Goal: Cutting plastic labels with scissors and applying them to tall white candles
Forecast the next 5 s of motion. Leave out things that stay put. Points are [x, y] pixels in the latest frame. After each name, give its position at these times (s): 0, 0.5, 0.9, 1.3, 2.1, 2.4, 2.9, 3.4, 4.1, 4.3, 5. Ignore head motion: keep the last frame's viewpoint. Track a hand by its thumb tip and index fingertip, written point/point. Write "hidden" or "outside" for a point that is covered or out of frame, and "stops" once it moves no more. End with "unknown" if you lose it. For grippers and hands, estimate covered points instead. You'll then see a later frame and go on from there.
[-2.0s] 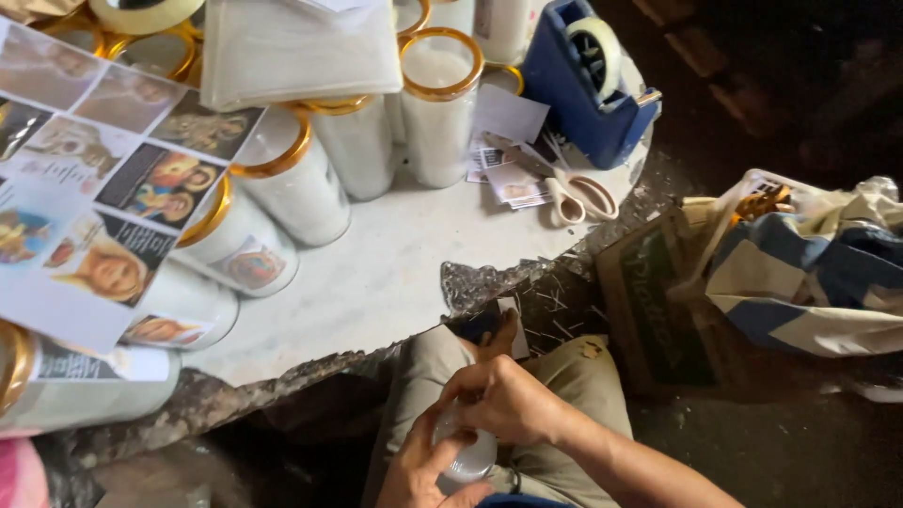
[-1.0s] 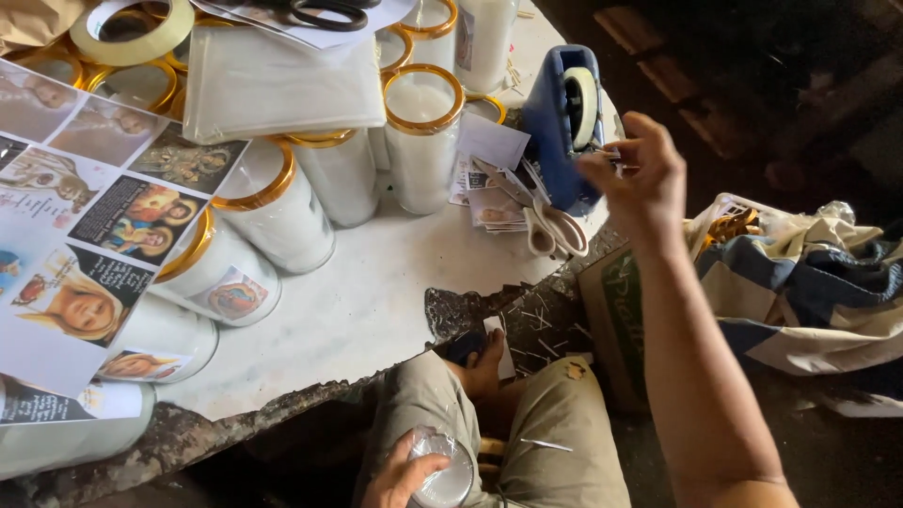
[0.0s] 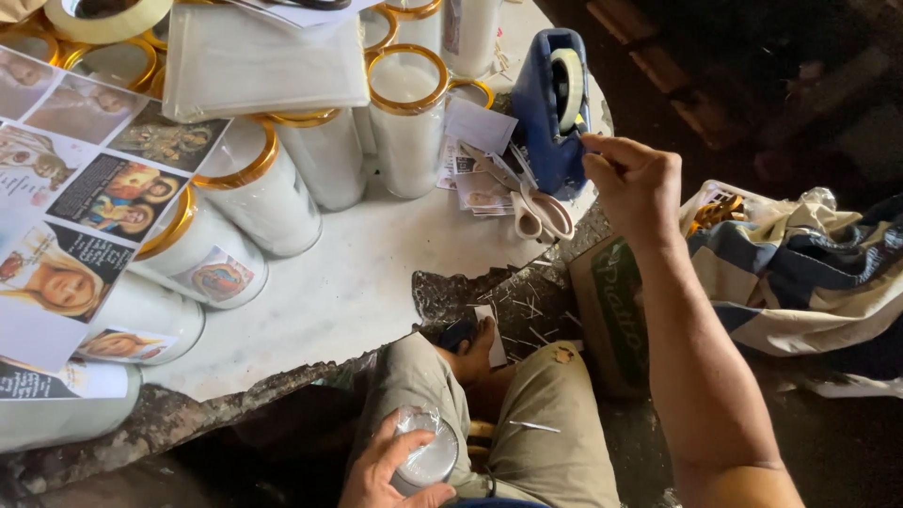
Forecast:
tall white candle with gold rim: [422, 450] [419, 463] [403, 480] [415, 475] [413, 466] [414, 474] [407, 475] [394, 478] [395, 492] [391, 490] [406, 472]
white-handled scissors: [523, 196] [523, 196] [523, 196] [523, 196] [523, 196] [523, 196] [535, 200] [537, 360] [456, 464] [453, 459] [524, 193]
left hand: [450, 494]/[430, 439] [403, 479]/[427, 427] [357, 451]/[422, 447] [409, 487]/[421, 427] [400, 452]/[400, 422] [391, 499]/[401, 433] [389, 453]/[398, 437] [396, 473]/[388, 464] [399, 459]/[408, 463] [394, 454]/[408, 441] [417, 463]/[405, 399]
right hand: [587, 157]/[585, 137] [577, 230]/[577, 228] [410, 454]/[366, 421] [442, 462]/[412, 436] [448, 460]/[452, 440] [534, 274]/[541, 281] [535, 212]/[546, 198] [513, 417]/[501, 377] [485, 490]/[441, 437] [494, 468]/[449, 438] [537, 214]/[550, 190]

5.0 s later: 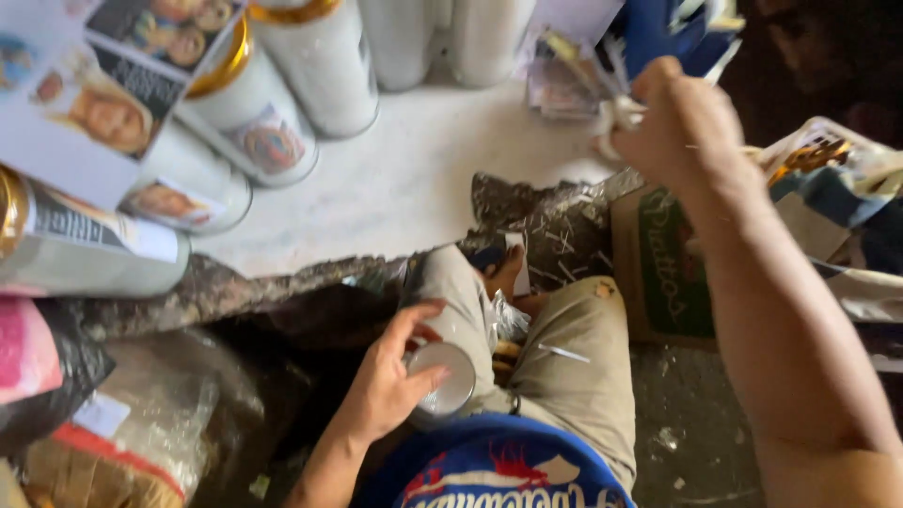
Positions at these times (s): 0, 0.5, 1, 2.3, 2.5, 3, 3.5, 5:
tall white candle with gold rim: [439, 381] [430, 380] [432, 378] [408, 335] [419, 332] [435, 343] [446, 348] [452, 363]
white-handled scissors: [610, 102] [596, 125] stops
left hand: [449, 374]/[443, 312] [445, 368]/[433, 371] [442, 374]/[434, 376] [439, 350]/[412, 316] [431, 352]/[425, 309] [461, 373]/[442, 328] [454, 358]/[427, 304] [467, 420]/[448, 305]
right hand: [618, 130]/[639, 103] outside [738, 87]/[784, 40] [668, 153]/[680, 142] [567, 259]/[571, 212] [455, 308]/[480, 245] [445, 303]/[448, 272] [473, 319]/[491, 345]

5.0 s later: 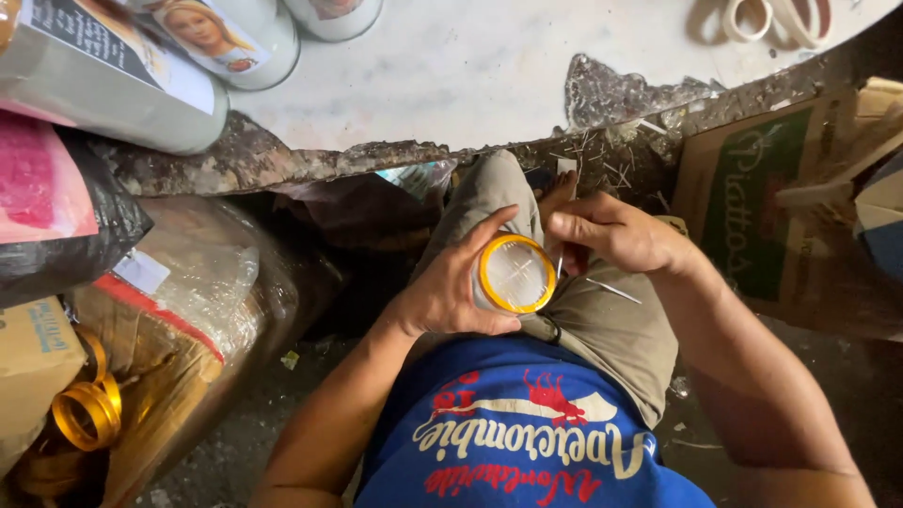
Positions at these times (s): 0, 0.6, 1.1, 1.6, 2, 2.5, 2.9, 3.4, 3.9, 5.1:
tall white candle with gold rim: [511, 275] [459, 230] [455, 219] [470, 276] [477, 280] [473, 279] [469, 281] [484, 278] [481, 282] [509, 279]
left hand: [518, 336]/[515, 211] [496, 260]/[419, 188] [493, 246]/[407, 184] [516, 257]/[482, 200] [515, 255]/[488, 198] [511, 258]/[488, 203] [507, 259]/[484, 204] [522, 263]/[493, 204] [537, 271]/[495, 206] [501, 331]/[532, 219]
right hand: [541, 232]/[554, 263] [512, 237]/[507, 250] [491, 233]/[489, 252] [666, 138]/[667, 146] outside outside outside [621, 225]/[641, 140] [511, 236]/[523, 214] [543, 269]/[556, 228]

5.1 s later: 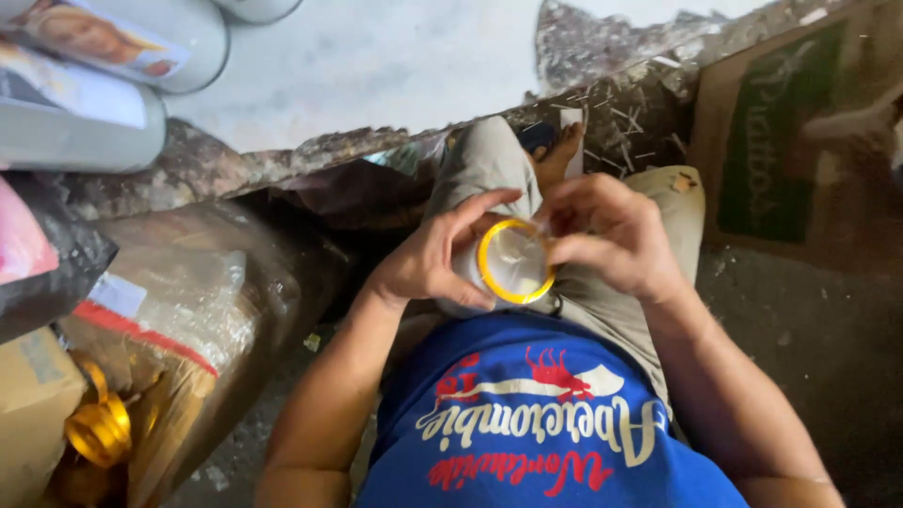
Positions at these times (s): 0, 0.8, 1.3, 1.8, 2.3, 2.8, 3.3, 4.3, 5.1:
tall white candle with gold rim: [497, 265] [461, 271] [441, 267] [422, 250] [436, 272] [467, 277] [465, 271] [462, 275] [466, 266]
left hand: [491, 323]/[516, 199] [495, 314]/[493, 221] [479, 285]/[466, 215] [458, 276]/[363, 229] [473, 238]/[420, 164] [512, 244]/[477, 171] [510, 248]/[478, 175] [536, 250]/[481, 166] [516, 247]/[477, 166]
right hand: [533, 251]/[545, 204] [509, 248]/[514, 274] [501, 248]/[498, 270] [482, 244]/[481, 266] [508, 207]/[527, 212] outside outside [514, 237]/[516, 216] [524, 250]/[539, 231]

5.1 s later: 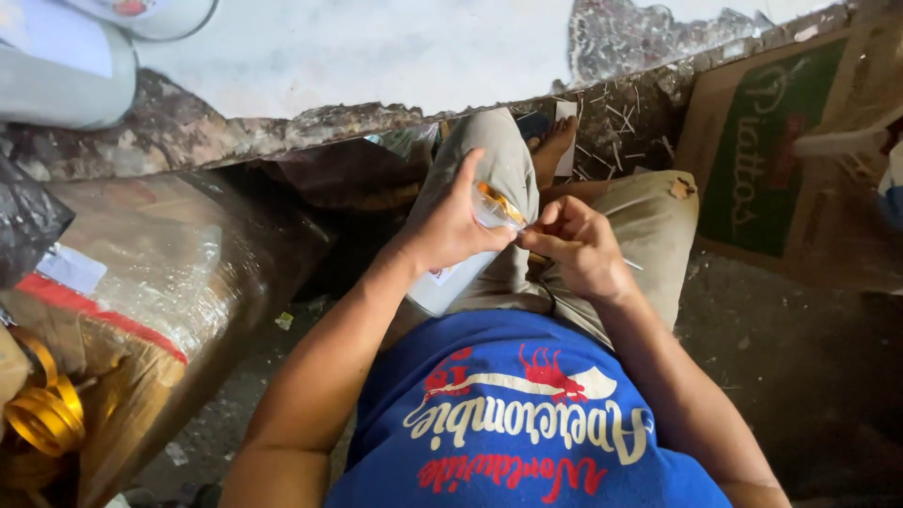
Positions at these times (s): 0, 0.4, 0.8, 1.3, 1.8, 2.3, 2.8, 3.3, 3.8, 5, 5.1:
tall white candle with gold rim: [463, 254] [457, 270] [480, 93] outside outside outside stops
tall white candle with gold rim: outside outside outside outside outside outside outside [266, 9] outside outside outside
left hand: [516, 237]/[480, 148] [494, 275]/[490, 162] [529, 206]/outside [511, 47]/outside outside outside unknown
right hand: [522, 241]/[538, 223] [528, 227]/[539, 215] [542, 234]/[554, 201] [565, 200]/[567, 173] [539, 191]/[543, 160] [541, 220]/[540, 194] [506, 247]/[505, 218] [499, 219]/[501, 191] [526, 166]/[545, 104] [483, 51]/outside unknown

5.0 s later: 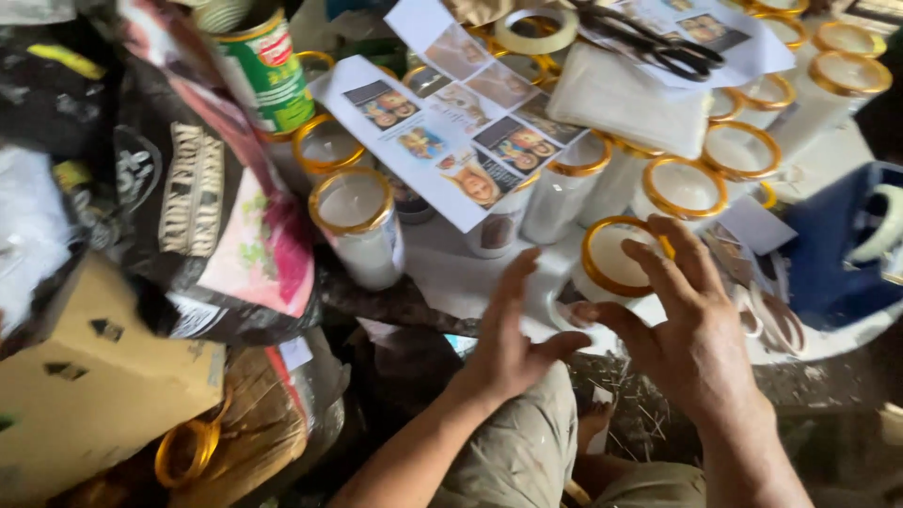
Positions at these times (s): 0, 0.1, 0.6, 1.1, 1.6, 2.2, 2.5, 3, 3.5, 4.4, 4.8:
clear plastic bag: hidden hidden [628, 96] [636, 100] [634, 99] [637, 98] [640, 88] [626, 45] [590, 12] [645, 325] [644, 346]
left hand: [583, 341]/[534, 257] [550, 327]/[511, 261] [584, 328]/[564, 256] [583, 317]/[561, 250] [579, 318]/[561, 251] [576, 318]/[560, 251] [577, 318]/[560, 251] [575, 317]/[558, 249] [571, 311]/[544, 243] [625, 386]/[617, 335] [634, 368]/[651, 355]
right hand: [598, 308]/[631, 246] [633, 296]/[669, 232] [684, 104]/[686, 84] [693, 66]/[693, 78] [696, 41]/[713, 39] [647, 67]/[669, 44] [658, 33]/[679, 23] outside outside [644, 383]/[659, 359] [687, 388]/[664, 367]

